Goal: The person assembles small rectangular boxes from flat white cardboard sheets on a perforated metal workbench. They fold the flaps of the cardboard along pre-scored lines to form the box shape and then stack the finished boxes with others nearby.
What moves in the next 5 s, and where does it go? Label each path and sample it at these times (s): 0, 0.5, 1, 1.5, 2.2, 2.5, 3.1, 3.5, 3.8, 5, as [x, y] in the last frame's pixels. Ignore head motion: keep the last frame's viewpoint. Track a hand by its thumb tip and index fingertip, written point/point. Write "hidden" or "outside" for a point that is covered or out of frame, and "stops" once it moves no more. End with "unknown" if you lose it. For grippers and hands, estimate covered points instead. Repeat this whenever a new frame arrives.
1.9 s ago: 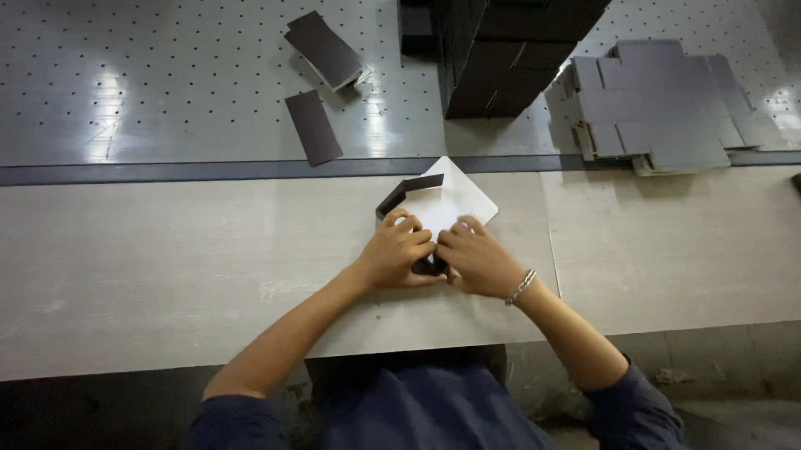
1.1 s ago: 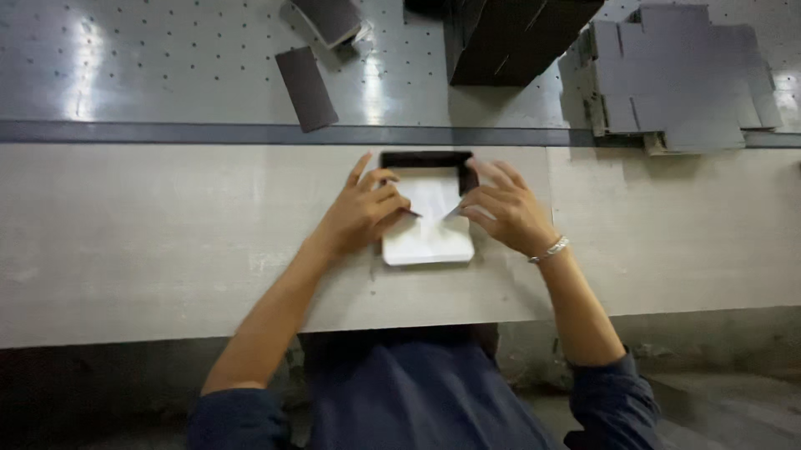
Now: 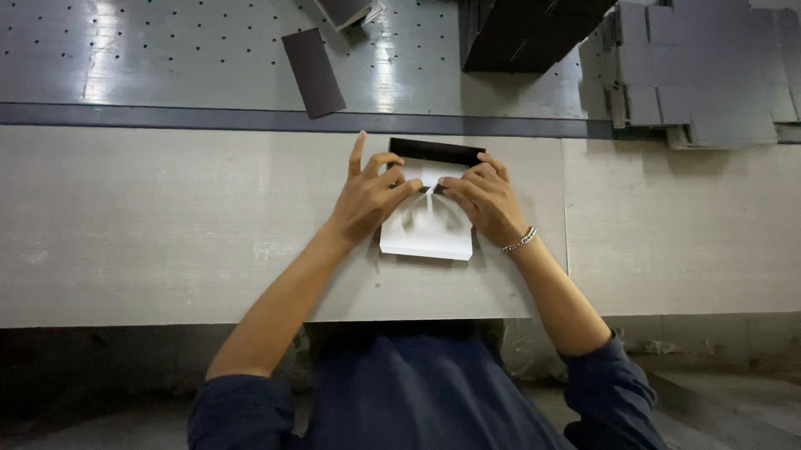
black cardboard box with white inner base: [432, 193] [430, 193] [430, 191] [436, 170] [435, 163] [438, 185] [436, 188] [435, 184] [427, 182] [422, 171]
left hand: [416, 182]/[412, 187] [415, 187]/[415, 189] [370, 198]/[408, 186] [403, 178]/[402, 150] [410, 180]/[410, 177] [392, 237]/[406, 206] [407, 261]/[406, 221] [412, 243]/[415, 208] [401, 202]/[405, 194] [425, 227]/[416, 198]
right hand: [447, 188]/[444, 182] [448, 192]/[441, 188] [474, 233]/[442, 189] [461, 174]/[470, 140] [445, 186]/[443, 182] [420, 212]/[425, 211] [433, 220]/[433, 212] [440, 216]/[427, 202] [453, 215]/[447, 202] [450, 235]/[441, 217]

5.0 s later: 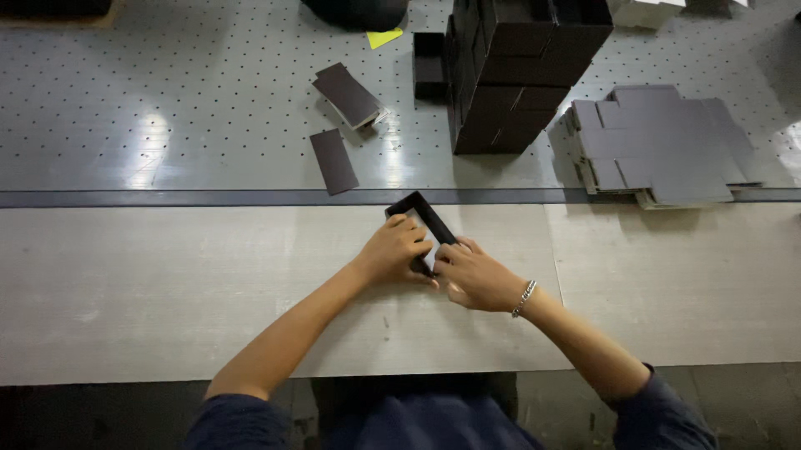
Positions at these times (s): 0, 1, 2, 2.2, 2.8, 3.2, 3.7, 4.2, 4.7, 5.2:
black cardboard box with white inner base: [423, 234] [417, 229] [425, 234] [425, 231] [436, 237] [435, 235] [436, 237] [436, 240] [446, 243] [448, 240]
dark rectangular insert card: [333, 161] [333, 162] [456, 233] [451, 234] [443, 239] [439, 238] [439, 239] [438, 241] [452, 239] [449, 240]
left hand: [428, 283]/[419, 257] [350, 183]/[352, 184] [393, 265]/[390, 203] [400, 265]/[399, 213] [408, 268]/[407, 218] [408, 269]/[406, 218] [412, 271]/[408, 218] [418, 270]/[409, 258] [442, 251]/[458, 249] [454, 283]/[444, 260]
right hand: [451, 289]/[441, 273] [450, 258]/[469, 209] [491, 231]/[484, 224] [485, 232]/[477, 235] [471, 234]/[470, 240] [468, 233]/[473, 244] [465, 233]/[467, 242] [449, 244]/[460, 222] [469, 223]/[470, 206] [465, 223]/[462, 214]

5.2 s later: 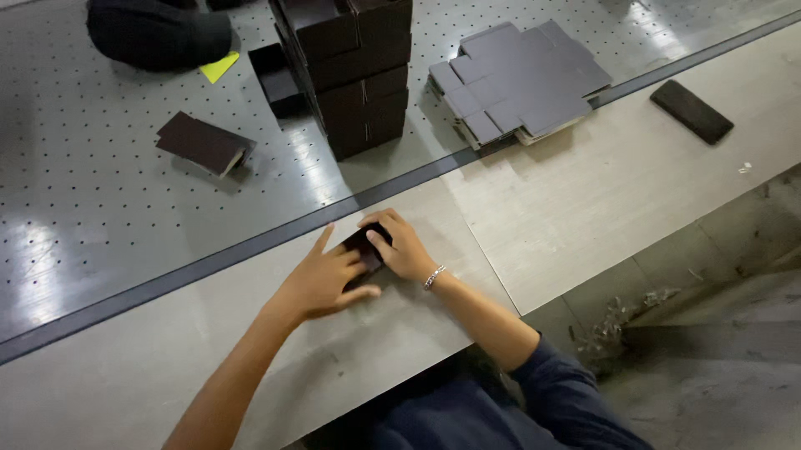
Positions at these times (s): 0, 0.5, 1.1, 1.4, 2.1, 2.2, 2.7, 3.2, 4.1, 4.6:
black cardboard box with white inner base: [355, 255] [343, 268] [335, 263] [300, 256] [205, 86] [210, 78] [237, 88] [223, 91] [223, 91] [235, 81]
dark rectangular insert card: [362, 251] [345, 269] [339, 262] [308, 262] hidden hidden hidden hidden hidden hidden
dark rectangular insert card: hidden hidden hidden hidden hidden hidden hidden [180, 139] [183, 144] [205, 147]
left hand: [378, 294]/[363, 273] [327, 296]/[315, 277] [327, 300]/[307, 260] [309, 292]/[282, 276] [223, 121]/[218, 109] [226, 116]/[223, 109] [241, 123]/[247, 116] [264, 156]/[215, 133] [201, 171]/[201, 168] [268, 75]/[241, 77]
right hand: [367, 230]/[361, 222] [354, 301]/[359, 272] [333, 305]/[317, 279] [318, 269]/[313, 241] [364, 191]/[368, 218] [363, 189]/[369, 217] [355, 193]/[369, 216] [354, 195]/[367, 217] [354, 196]/[366, 219] [359, 200]/[370, 220]

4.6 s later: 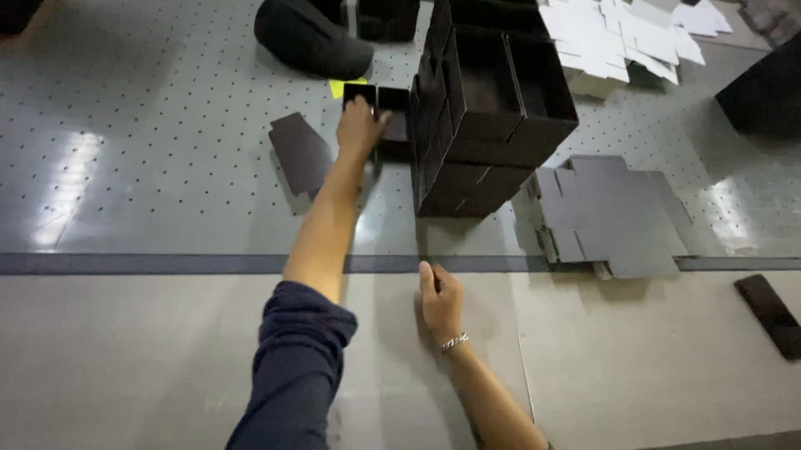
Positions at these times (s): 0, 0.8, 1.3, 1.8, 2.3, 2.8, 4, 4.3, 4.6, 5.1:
black cardboard box with white inner base: [359, 110] [381, 103] [382, 101] [384, 101] [384, 96] [383, 117] stops
assembled black open box: [394, 121] [391, 135] [394, 135] [397, 134] [383, 140] stops
dark rectangular insert card: [302, 153] [302, 153] [302, 153] [302, 153] [302, 153] [302, 153] [307, 239] stops
flat die-cut box sheet, white and dark sided: [607, 214] [607, 214] [607, 214] [607, 214] [607, 214] [607, 214] [627, 211] [634, 204] [631, 217] [785, 207]
left hand: [389, 117]/[365, 108] [369, 112]/[376, 115] [383, 118]/[392, 107] [392, 118]/[395, 107] [394, 105]/[387, 83] [313, 199]/[315, 171] [306, 273]/[299, 258] [306, 275]/[296, 261] [311, 278]/[301, 260] [320, 278]/[296, 247]
right hand: [426, 265]/[427, 287] [426, 265]/[426, 289] [428, 264]/[428, 287] [429, 261]/[428, 284] [427, 261]/[425, 285] [417, 260]/[417, 280] [576, 242]/[580, 241] [600, 235]/[608, 237] [579, 247]/[579, 244] outside

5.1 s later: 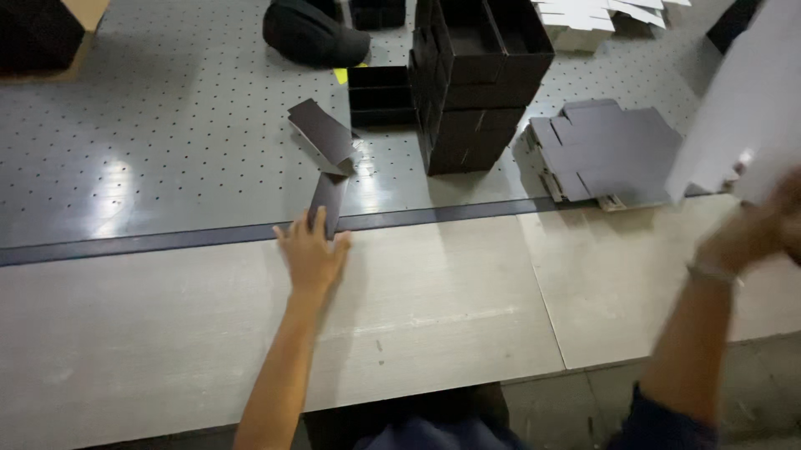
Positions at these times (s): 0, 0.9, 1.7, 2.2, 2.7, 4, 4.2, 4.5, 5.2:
flat die-cut box sheet, white and dark sided: [745, 106] [443, 291] [427, 293] [423, 278] [421, 281] [420, 275] stops
left hand: [345, 232]/[321, 209] [429, 376]/[436, 316] [390, 339]/[414, 320] [410, 288]/[397, 252] [445, 362]/[425, 282] [400, 326]/[408, 323] [407, 305]/[416, 284] [425, 349]/[420, 310] [426, 370]/[412, 300]
right hand: [796, 166]/[777, 169] [484, 375]/[481, 311] [481, 331]/[457, 314] [448, 291]/[466, 251] [427, 287]/[415, 257] [462, 323]/[456, 318] [444, 298]/[442, 270] [450, 312]/[432, 290] [460, 305]/[442, 280]

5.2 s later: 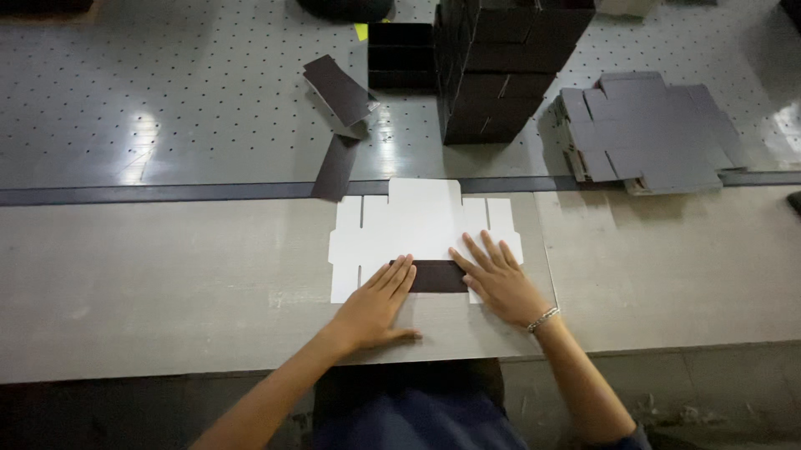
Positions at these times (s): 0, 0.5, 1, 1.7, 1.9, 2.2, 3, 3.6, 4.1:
flat die-cut box sheet, white and dark sided: [424, 245] [423, 242] [423, 246] [414, 271] [445, 277] [475, 226] [421, 256] [417, 247] [417, 243]
left hand: [424, 340]/[416, 270] [415, 286]/[413, 267] [413, 263]/[408, 255] [402, 301]/[432, 280] [425, 291]/[433, 289] [421, 324]/[435, 264] [384, 286]/[400, 270] [403, 258]/[402, 226] [438, 283]/[428, 229]
right hand: [466, 280]/[450, 253] [440, 291]/[436, 266] [445, 248]/[446, 246] [486, 224]/[481, 209] [491, 234]/[494, 211] [505, 273]/[515, 245] [474, 293]/[452, 272] [445, 253]/[442, 229] [430, 248]/[429, 210]

